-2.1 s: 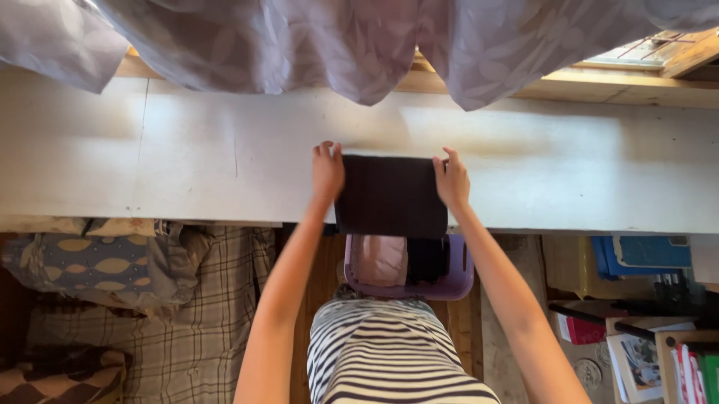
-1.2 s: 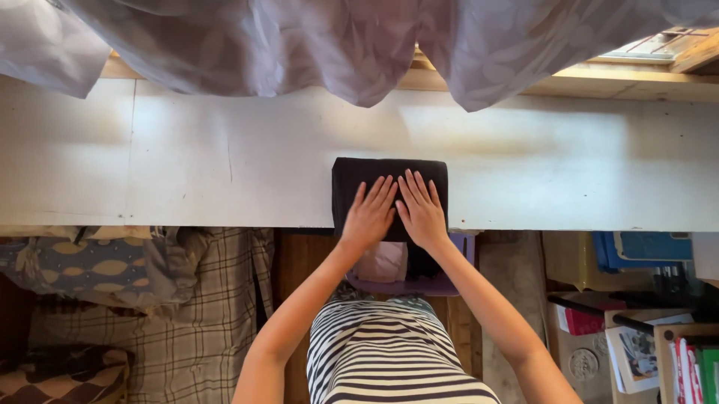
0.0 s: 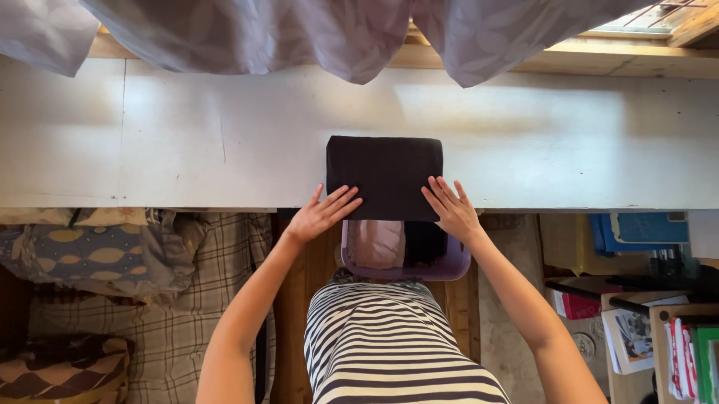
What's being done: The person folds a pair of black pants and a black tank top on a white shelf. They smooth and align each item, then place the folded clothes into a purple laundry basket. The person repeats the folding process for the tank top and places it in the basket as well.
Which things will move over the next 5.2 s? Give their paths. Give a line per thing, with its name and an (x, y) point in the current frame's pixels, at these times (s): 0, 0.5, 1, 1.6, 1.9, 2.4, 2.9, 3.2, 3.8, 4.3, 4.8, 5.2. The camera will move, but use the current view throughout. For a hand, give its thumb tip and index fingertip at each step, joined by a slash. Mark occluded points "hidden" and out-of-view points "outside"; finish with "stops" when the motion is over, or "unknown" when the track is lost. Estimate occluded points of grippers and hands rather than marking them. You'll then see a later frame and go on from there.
folded black pants: (384, 178) (384, 178) (384, 178) (384, 178) (384, 178) (393, 179) (397, 116) (386, 175) stops
left hand: (342, 206)/(361, 198) (347, 210)/(366, 198) (339, 207)/(361, 187) (380, 191)/(385, 165) (383, 166)/(374, 139) (375, 155)/(349, 154) (375, 124)/(371, 115) (360, 207)/(361, 203) (375, 172)/(373, 149) (387, 159)/(385, 139) (359, 174)/(353, 155) (368, 220)/(373, 192)
right hand: (421, 210)/(419, 187) (427, 217)/(437, 183) (422, 205)/(431, 175) (397, 179)/(398, 155) (390, 162)/(389, 139) (397, 153)/(406, 136) (428, 148)/(432, 120) (413, 216)/(410, 200) (399, 171)/(402, 148) (391, 154)/(391, 134) (400, 169)/(407, 148) (404, 213)/(406, 179)

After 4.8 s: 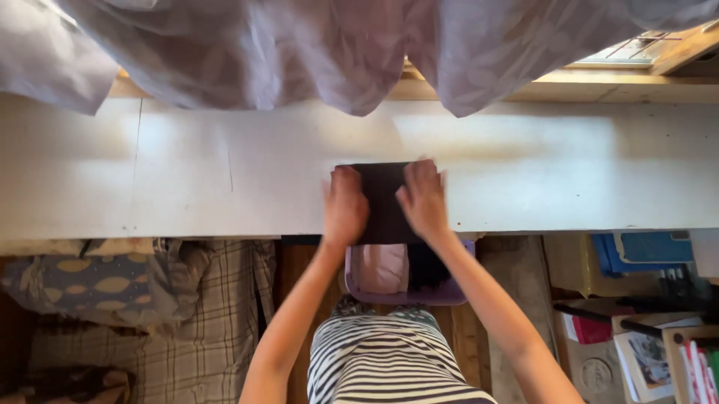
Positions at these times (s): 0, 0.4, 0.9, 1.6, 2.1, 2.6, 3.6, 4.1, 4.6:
folded black pants: (385, 203) (385, 203) (386, 197) (399, 209) (450, 300) (450, 314) (411, 282) (418, 289) (484, 260)
left hand: (360, 193)/(354, 175) (368, 238)/(373, 210) (330, 229)/(353, 201) (351, 237)/(360, 205) (405, 282)/(400, 280) (426, 306)/(404, 289) (378, 273)/(381, 268) (365, 262)/(385, 253) (463, 239)/(470, 221)
right hand: (399, 188)/(406, 167) (404, 231)/(406, 198) (435, 228)/(431, 187) (444, 221)/(440, 194) (495, 256)/(499, 276) (479, 289)/(480, 284) (448, 293)/(457, 256) (446, 315)/(443, 305) (496, 296)/(491, 289)

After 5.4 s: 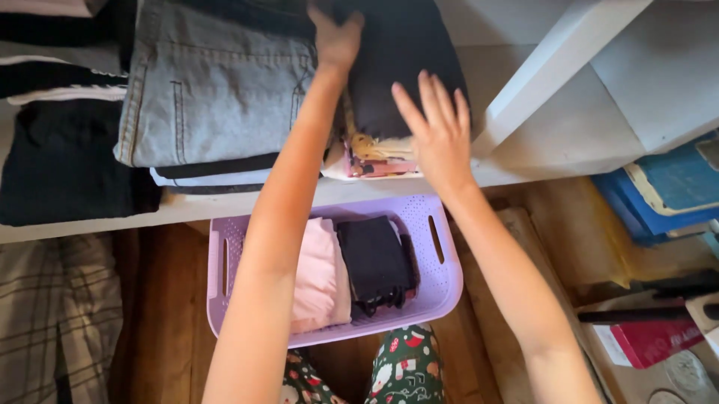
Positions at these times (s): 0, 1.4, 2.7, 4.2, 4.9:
folded black pants: (404, 65) (422, 109) stops
black tank top: (375, 263) (375, 263) (375, 253) outside outside
left hand: (358, 14)/(311, 1) (369, 237)/(373, 217) (311, 291)/(295, 260) outside outside
right hand: (426, 130)/(397, 86) (381, 232)/(378, 217) (363, 249)/(354, 237) outside unknown

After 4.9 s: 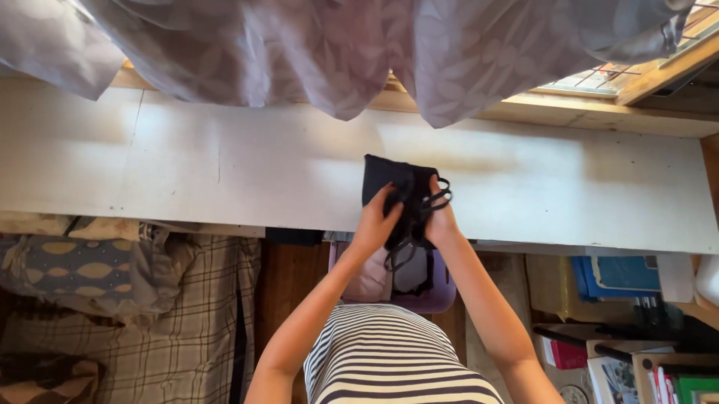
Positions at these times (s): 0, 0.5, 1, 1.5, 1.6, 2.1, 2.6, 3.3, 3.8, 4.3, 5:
black tank top: (399, 199) (359, 198) (346, 204) (318, 207) (319, 203) (348, 201) (363, 204) (380, 197) stops
left hand: (401, 203)/(397, 188) (268, 184)/(272, 184) (288, 232)/(286, 217) (374, 244)/(366, 239) (391, 235)/(390, 234) (433, 247)/(433, 246) (299, 182)/(275, 178) (315, 189)/(299, 193) (321, 205)/(322, 201) (317, 196)/(311, 202) (301, 171)/(290, 170)
right hand: (429, 173)/(406, 182) (450, 177)/(441, 185) (413, 185)/(407, 168) (325, 142)/(318, 128) (367, 168)/(367, 153) (436, 216)/(440, 216) (430, 216)/(431, 210) (456, 199)/(469, 199) (466, 203)/(474, 206) (460, 208)/(481, 208) (464, 179)/(472, 185)

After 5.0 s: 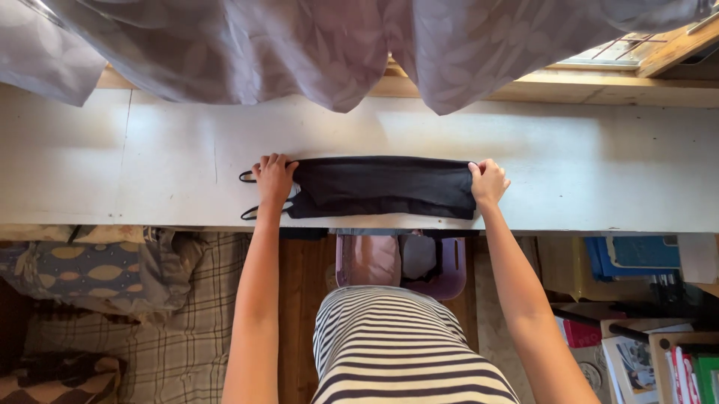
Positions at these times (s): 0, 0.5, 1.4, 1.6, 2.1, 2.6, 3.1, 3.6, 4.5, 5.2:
left hand: (298, 163)/(287, 163) (374, 185)/(372, 162) (332, 199)/(321, 177) (356, 194)/(346, 170) (326, 203)/(320, 183) (316, 191)/(316, 187) (311, 197)/(309, 193) (296, 162)/(284, 164) (348, 195)/(341, 171) (344, 199)/(347, 183)
right hand: (469, 163)/(477, 169) (393, 181)/(393, 159) (437, 191)/(443, 172) (418, 190)/(421, 169) (434, 201)/(445, 178) (468, 185)/(466, 185) (472, 202)/(474, 197) (462, 162)/(471, 163) (425, 186)/(430, 164) (425, 200)/(427, 177)

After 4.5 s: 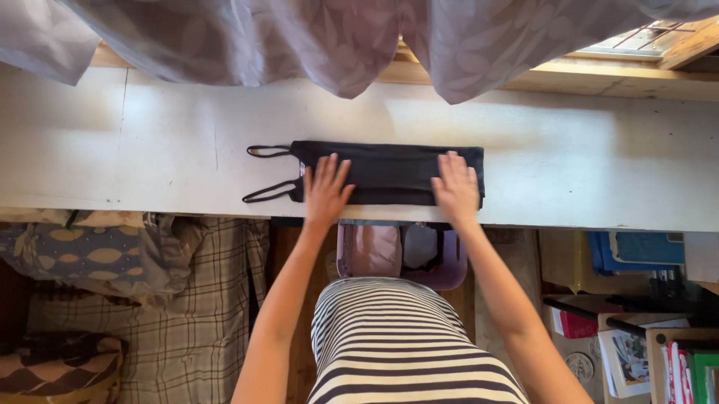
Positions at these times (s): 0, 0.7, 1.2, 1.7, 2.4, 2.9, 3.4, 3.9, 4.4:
left hand: (354, 183)/(349, 158) (350, 187)/(354, 171) (327, 187)/(331, 185) (304, 196)/(289, 201) (288, 202)/(279, 208) (339, 196)/(340, 174) (334, 200)/(326, 175) (375, 182)/(371, 155) (306, 157)/(295, 153)
right hand: (434, 176)/(440, 154) (433, 191)/(436, 167) (474, 188)/(471, 186) (472, 198)/(484, 200) (479, 206)/(488, 202) (421, 190)/(436, 171) (431, 198)/(455, 182) (388, 180)/(394, 156) (467, 167)/(478, 159)

